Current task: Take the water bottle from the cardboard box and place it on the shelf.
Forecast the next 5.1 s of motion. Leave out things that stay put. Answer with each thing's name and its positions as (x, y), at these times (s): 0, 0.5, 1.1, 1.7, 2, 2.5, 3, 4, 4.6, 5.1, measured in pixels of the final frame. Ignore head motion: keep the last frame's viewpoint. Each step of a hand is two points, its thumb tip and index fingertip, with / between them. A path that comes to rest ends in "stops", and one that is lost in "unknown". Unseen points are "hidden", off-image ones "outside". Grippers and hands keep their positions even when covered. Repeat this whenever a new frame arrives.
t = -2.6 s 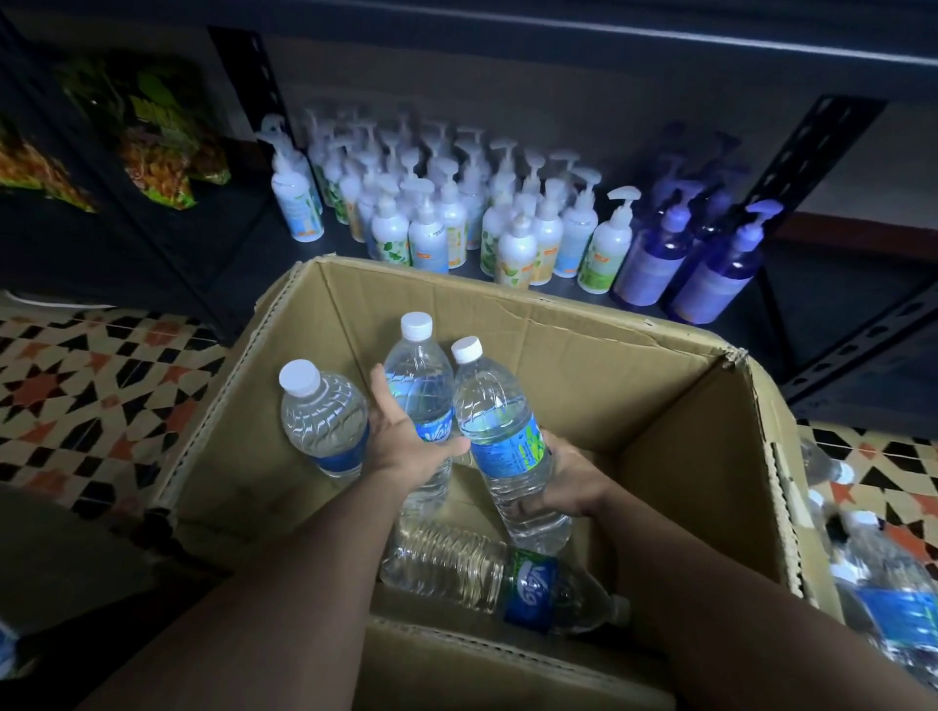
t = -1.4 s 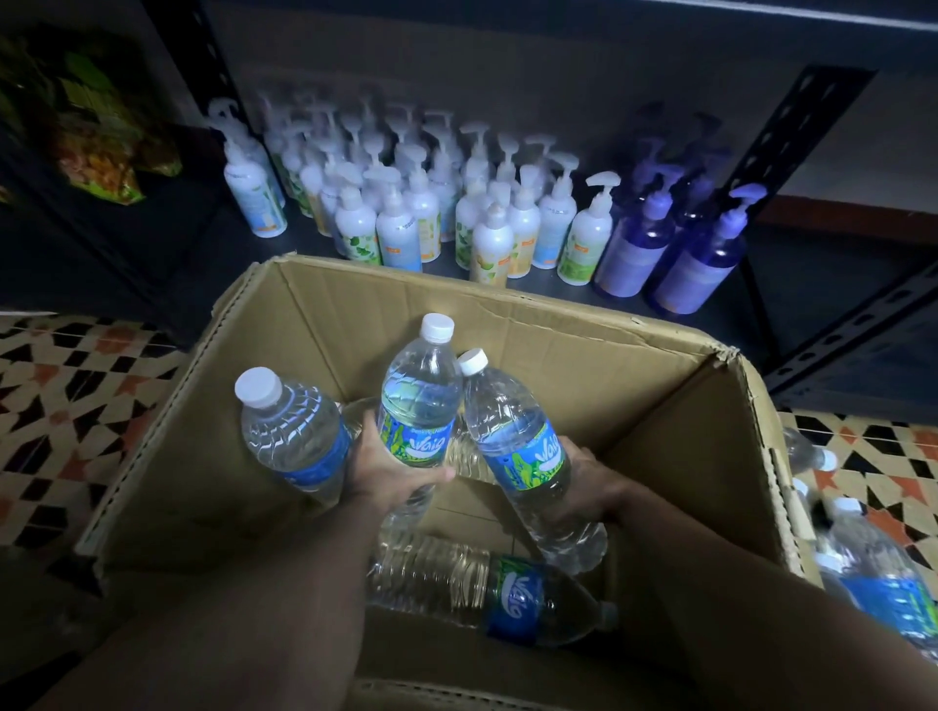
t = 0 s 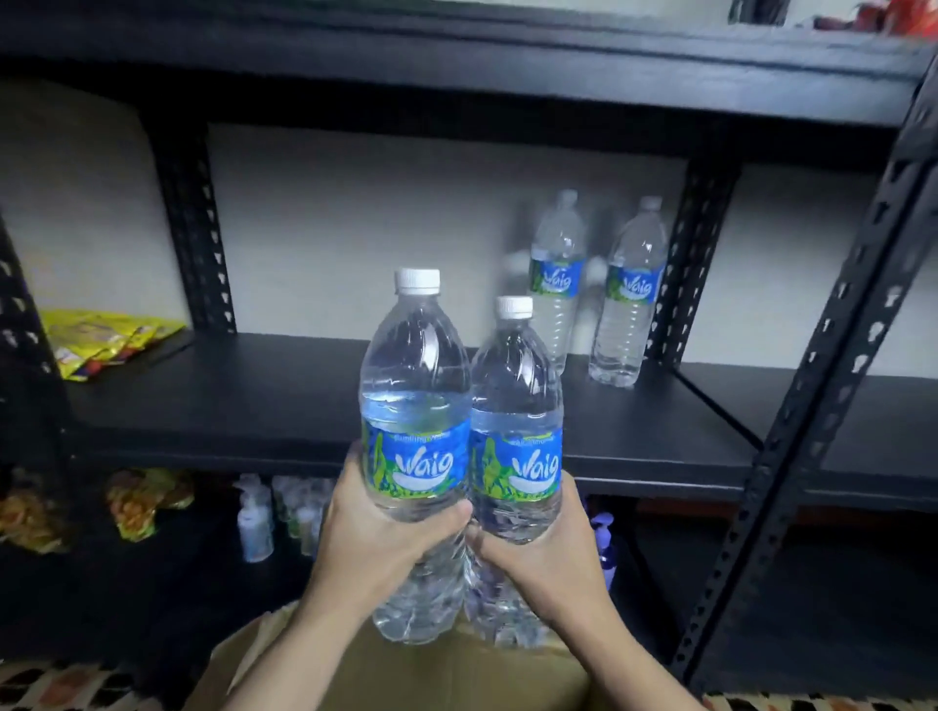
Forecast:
clear water bottle with blue label: (416, 462) (379, 318) (363, 283) (328, 270) (338, 261) (360, 264) (359, 265) (375, 265) (378, 276) (382, 275)
clear water bottle with blue label: (514, 469) (469, 326) (477, 259) (469, 279) stops
left hand: (471, 521)/(409, 452) (435, 353)/(369, 317) (410, 307)/(352, 281) (379, 298)/(324, 272) (387, 291)/(331, 266) (403, 295)/(351, 267) (400, 294)/(348, 265) (405, 288)/(365, 264) (403, 338)/(361, 314) (398, 341)/(368, 325)
right hand: (467, 540)/(516, 473) (431, 372)/(474, 328) (444, 293)/(487, 271) (439, 305)/(479, 288) (439, 309)/(477, 292) (435, 314)/(473, 293) (433, 321)/(477, 299) (421, 394)/(439, 374) stops

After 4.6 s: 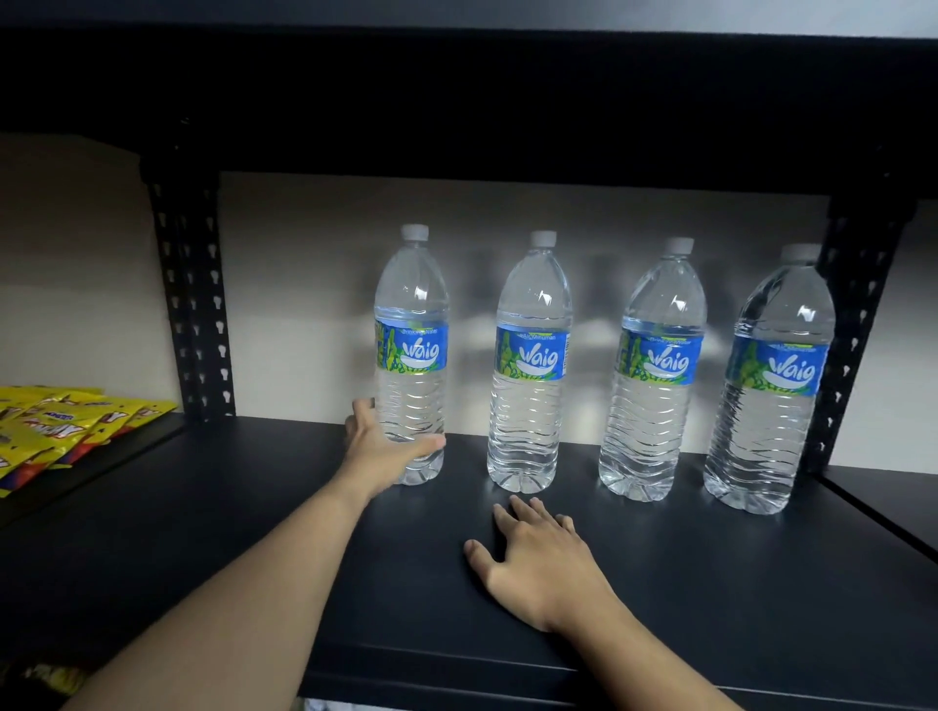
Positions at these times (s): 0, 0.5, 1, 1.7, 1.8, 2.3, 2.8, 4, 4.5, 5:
clear water bottle with blue label: (425, 513) (425, 513) (425, 513) (425, 513) (425, 513) (425, 513) (425, 513) outside outside outside
left hand: (443, 443)/(388, 406) (436, 446)/(397, 420) (435, 466)/(403, 430) (434, 465)/(402, 433) (438, 471)/(406, 437) (370, 588)/(359, 545) outside outside outside outside
right hand: (470, 540)/(494, 501) (470, 536)/(498, 499) (475, 533)/(498, 504) (474, 535)/(499, 505) (474, 535)/(498, 505) (482, 579)/(498, 581) outside outside outside outside

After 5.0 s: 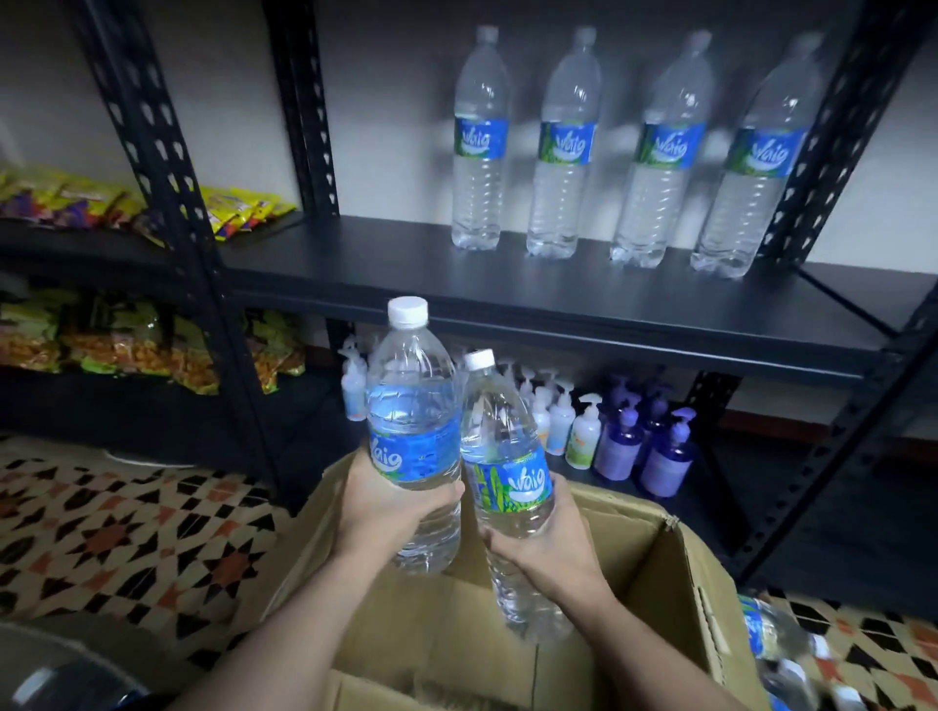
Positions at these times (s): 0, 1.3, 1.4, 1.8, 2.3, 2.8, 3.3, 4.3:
clear water bottle with blue label: (415, 440) (296, 93) (303, 91) (318, 107) (332, 130) (333, 133) (333, 133) (328, 127)
clear water bottle with blue label: (511, 491) (410, 108) (411, 105) (412, 105) (423, 101) (420, 104) (418, 98) (385, 122)
left hand: (461, 494)/(412, 454) (345, 118)/(287, 114) (346, 116)/(290, 111) (359, 127)/(308, 122) (364, 154)/(314, 143) (364, 166)/(313, 154) (366, 174)/(304, 153) (375, 248)/(328, 233)
right hand: (480, 539)/(519, 485) (386, 163)/(433, 142) (387, 158)/(434, 138) (387, 149)/(436, 129) (395, 140)/(443, 130) (398, 149)/(445, 127) (393, 142)/(442, 125) (367, 148)/(413, 138)

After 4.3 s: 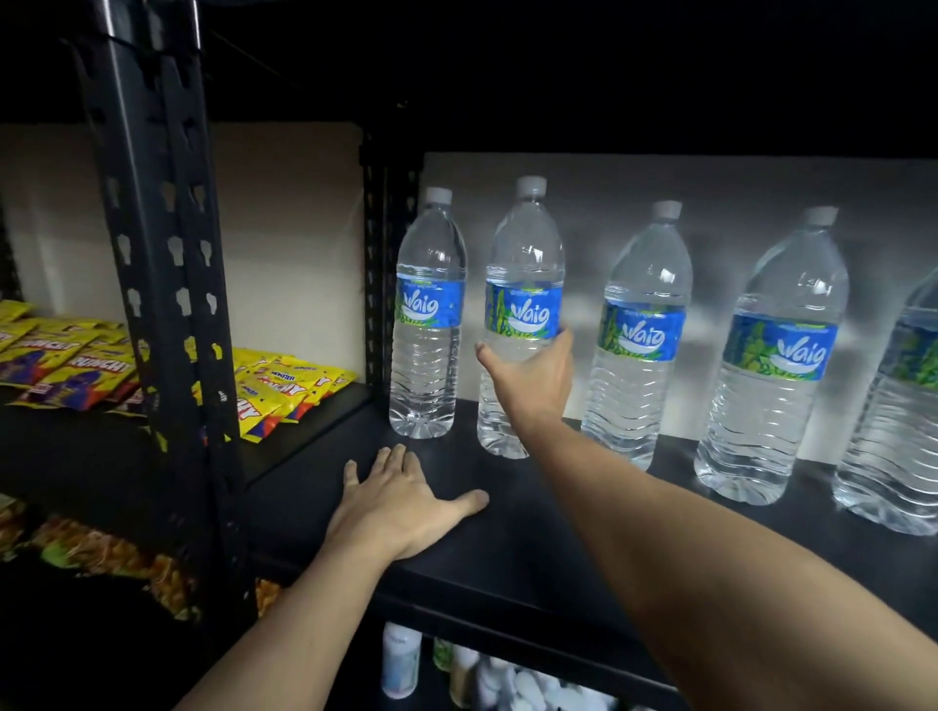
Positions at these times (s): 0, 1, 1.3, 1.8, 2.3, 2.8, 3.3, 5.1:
left hand: (484, 491)/(406, 446) (484, 490)/(406, 446) (482, 490)/(405, 446) (484, 488)/(406, 443) (453, 462)/(424, 449) outside outside outside
right hand: (478, 341)/(539, 329) (476, 407)/(532, 383) (472, 427)/(535, 389) (469, 424)/(542, 389) (500, 465)/(551, 429) outside outside outside

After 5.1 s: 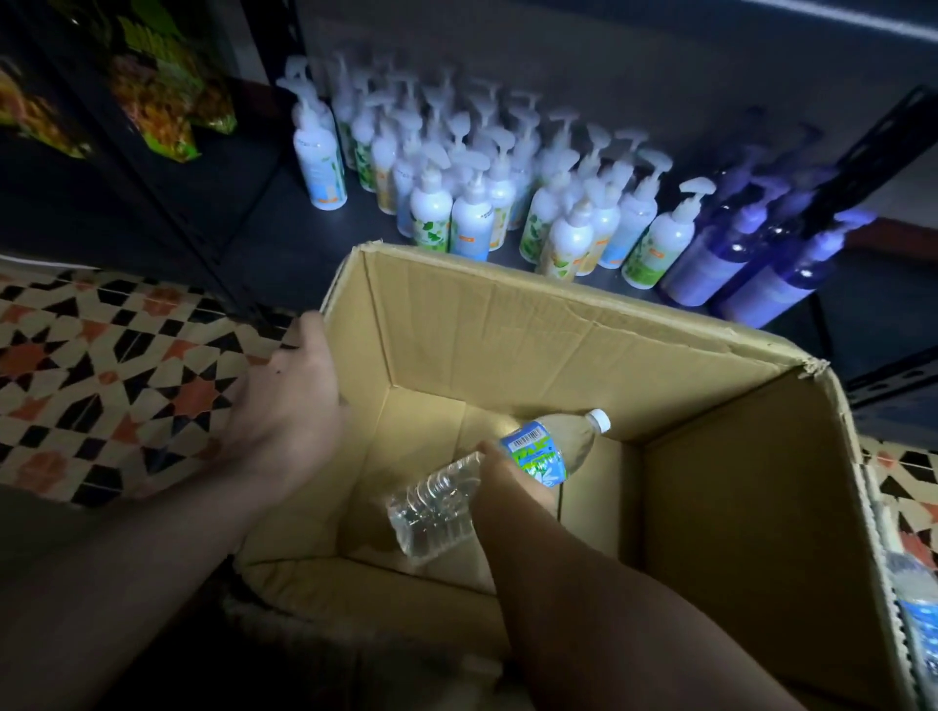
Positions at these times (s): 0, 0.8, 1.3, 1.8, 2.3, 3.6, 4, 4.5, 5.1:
clear water bottle with blue label: (498, 481) hidden hidden hidden outside outside outside outside outside
left hand: (333, 384)/(314, 321) outside outside outside outside outside outside outside outside
right hand: (472, 433)/(501, 468) outside unknown

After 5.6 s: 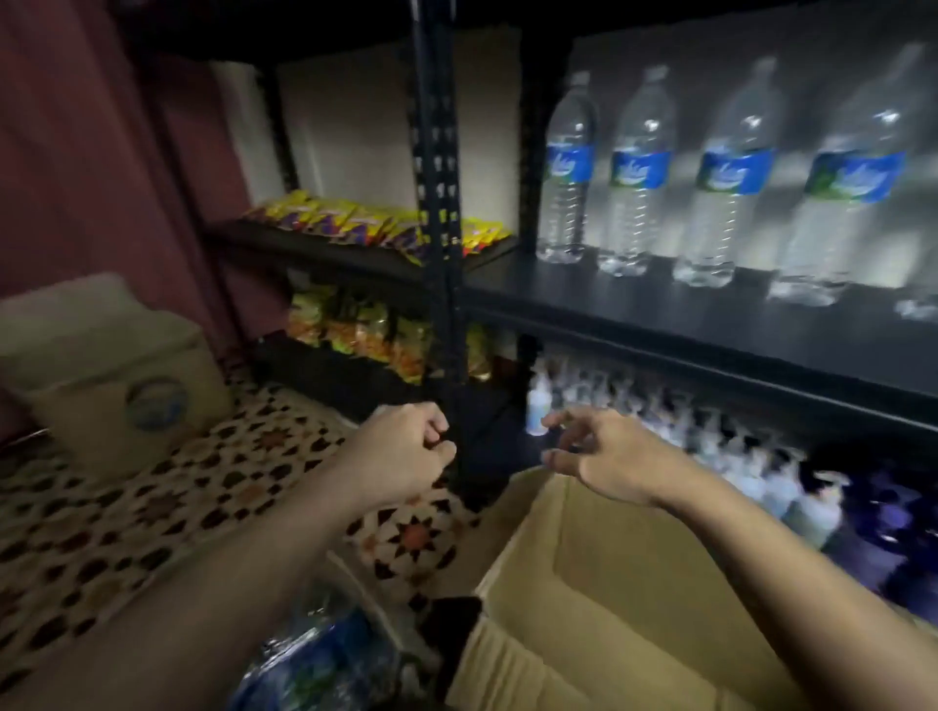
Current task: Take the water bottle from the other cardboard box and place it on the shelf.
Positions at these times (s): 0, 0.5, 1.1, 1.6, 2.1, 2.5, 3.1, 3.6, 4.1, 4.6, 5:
clear water bottle with blue label: hidden outside outside outside outside outside (197, 518) (632, 298) (818, 232) (804, 202) (812, 194)
clear water bottle with blue label: hidden outside outside outside outside outside (319, 491) (776, 305) outside outside outside
left hand: (457, 443)/(451, 439) outside/(173, 684) outside outside outside outside (256, 567)/(212, 518) (710, 354)/(608, 305) (886, 279)/(780, 247) (874, 233)/(769, 220) (875, 231)/(781, 215)
right hand: (538, 453)/(538, 428) (264, 633)/(277, 595) outside/(334, 640) outside/(322, 680) outside/(291, 707) outside (298, 569)/(347, 483) (685, 376)/(759, 311) (869, 291)/outside (934, 205)/outside outside

